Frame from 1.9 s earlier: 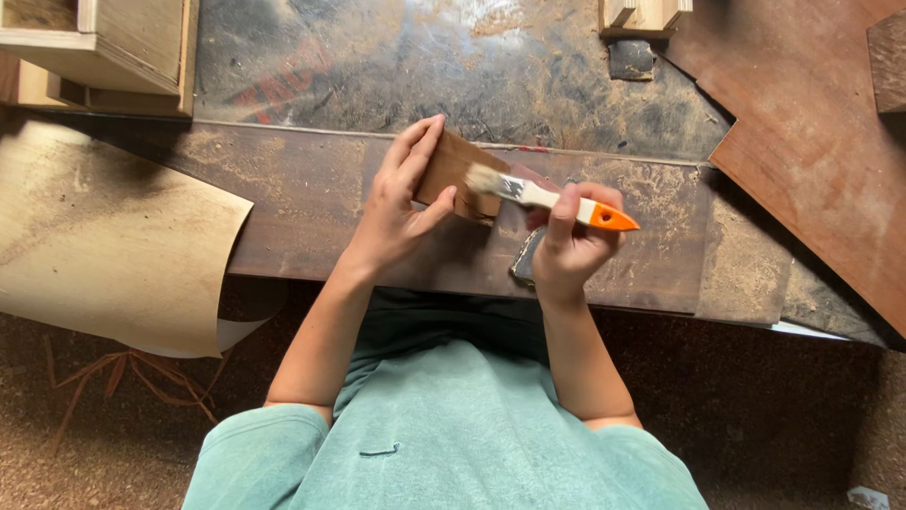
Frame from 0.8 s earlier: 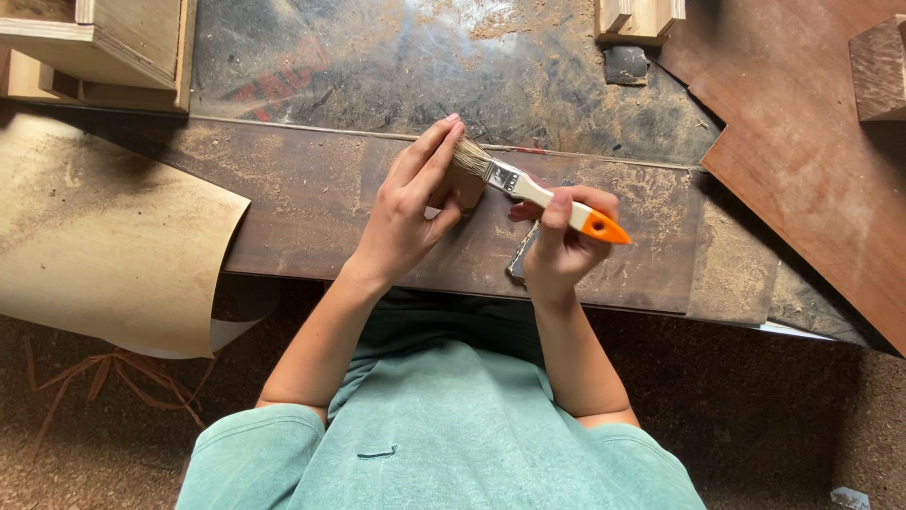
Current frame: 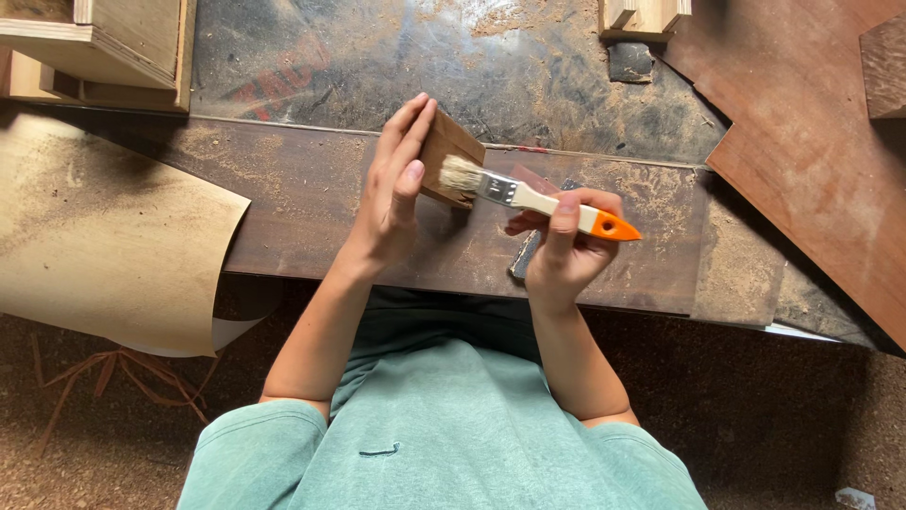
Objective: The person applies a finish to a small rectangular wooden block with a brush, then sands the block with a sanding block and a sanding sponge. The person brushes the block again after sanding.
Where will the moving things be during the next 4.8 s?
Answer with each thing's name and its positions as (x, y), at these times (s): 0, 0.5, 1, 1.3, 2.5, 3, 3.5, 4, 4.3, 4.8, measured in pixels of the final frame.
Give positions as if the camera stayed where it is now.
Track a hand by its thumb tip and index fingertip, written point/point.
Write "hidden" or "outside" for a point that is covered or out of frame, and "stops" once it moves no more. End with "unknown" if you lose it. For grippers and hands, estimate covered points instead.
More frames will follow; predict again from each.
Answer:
small wooden block: (453, 156) (452, 155) (436, 154) (436, 155) (472, 158) (469, 163) (484, 154) (474, 162) (478, 157) (456, 159)
paintbrush with orange-tipped handle: (538, 201) (546, 212) (516, 213) (520, 218) (542, 206) (564, 179) (587, 190) (570, 197) (540, 202) (552, 211)
left hand: (415, 166)/(429, 102) (440, 164)/(432, 102) (419, 155)/(408, 98) (421, 159)/(411, 100) (472, 184)/(422, 104) (463, 189)/(451, 142) (478, 169)/(495, 110) (454, 183)/(457, 132) (456, 176)/(456, 121) (479, 209)/(488, 135)
right hand: (566, 207)/(565, 201) (563, 214)/(565, 215) (518, 225)/(525, 213) (527, 229)/(533, 220) (555, 213)/(558, 207) (567, 191)/(566, 181) (612, 191)/(609, 190) (577, 193)/(579, 194) (565, 210)/(565, 204) (569, 216)/(574, 214)

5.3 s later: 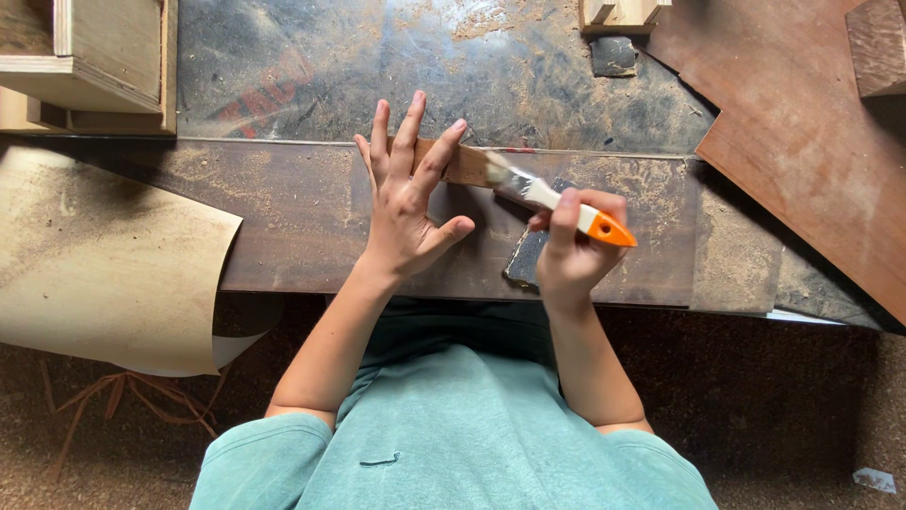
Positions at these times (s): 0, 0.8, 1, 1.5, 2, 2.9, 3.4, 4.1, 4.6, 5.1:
small wooden block: (447, 163) (449, 166) (454, 167) (452, 167) (445, 166) (447, 181) (449, 183) (447, 183) (448, 182) (457, 184)
paintbrush with orange-tipped handle: (558, 203) (536, 211) (557, 213) (535, 217) (537, 213) (558, 227) (529, 232) (548, 232) (558, 227) (578, 217)
left hand: (478, 227)/(463, 130) (490, 239)/(463, 136) (488, 236)/(458, 132) (490, 245)/(463, 139) (496, 247)/(472, 141) (472, 239)/(448, 154) (479, 250)/(458, 164) (492, 249)/(472, 165) (498, 254)/(483, 171) (482, 211)/(486, 171)
right hand: (568, 197)/(572, 199) (559, 212)/(563, 211) (569, 207)/(572, 211) (553, 216)/(561, 220) (558, 216)/(568, 217) (572, 218)/(574, 223) (549, 235)/(557, 236) (563, 228)/(572, 231) (581, 228)/(587, 229) (596, 203)/(596, 212)

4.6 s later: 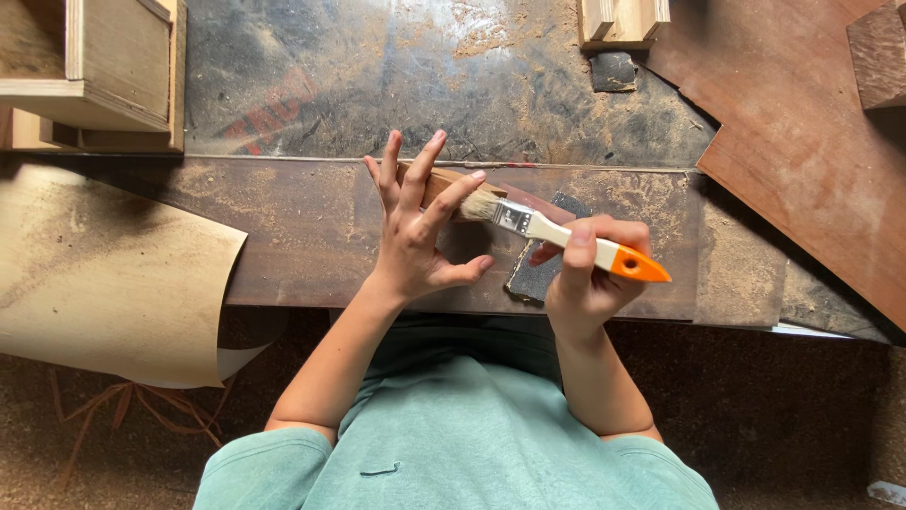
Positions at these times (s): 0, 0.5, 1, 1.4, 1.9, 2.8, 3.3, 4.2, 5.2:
small wooden block: (450, 191) (460, 193) (454, 198) (456, 212) (446, 189) (443, 192) (443, 196) (440, 197) (459, 203)
paintbrush with orange-tipped handle: (559, 235) (581, 224) (556, 241) (557, 219) (532, 207) (500, 250) (502, 261) (557, 201) (515, 256)
left hand: (501, 262)/(484, 180) (484, 220)/(488, 180) (468, 236)/(459, 165) (486, 272)/(450, 171) (458, 222)/(411, 141) (426, 199)/(409, 158) (431, 190)/(410, 169) (424, 183)/(407, 165) (417, 195)/(432, 155)
right hand: (581, 236)/(589, 237) (598, 210)/(599, 219) (574, 226)/(574, 234) (574, 216)/(578, 219) (535, 193)/(534, 202) (509, 242)/(516, 249) (509, 256)/(520, 260) (567, 193)/(574, 202) (520, 249)/(538, 253)

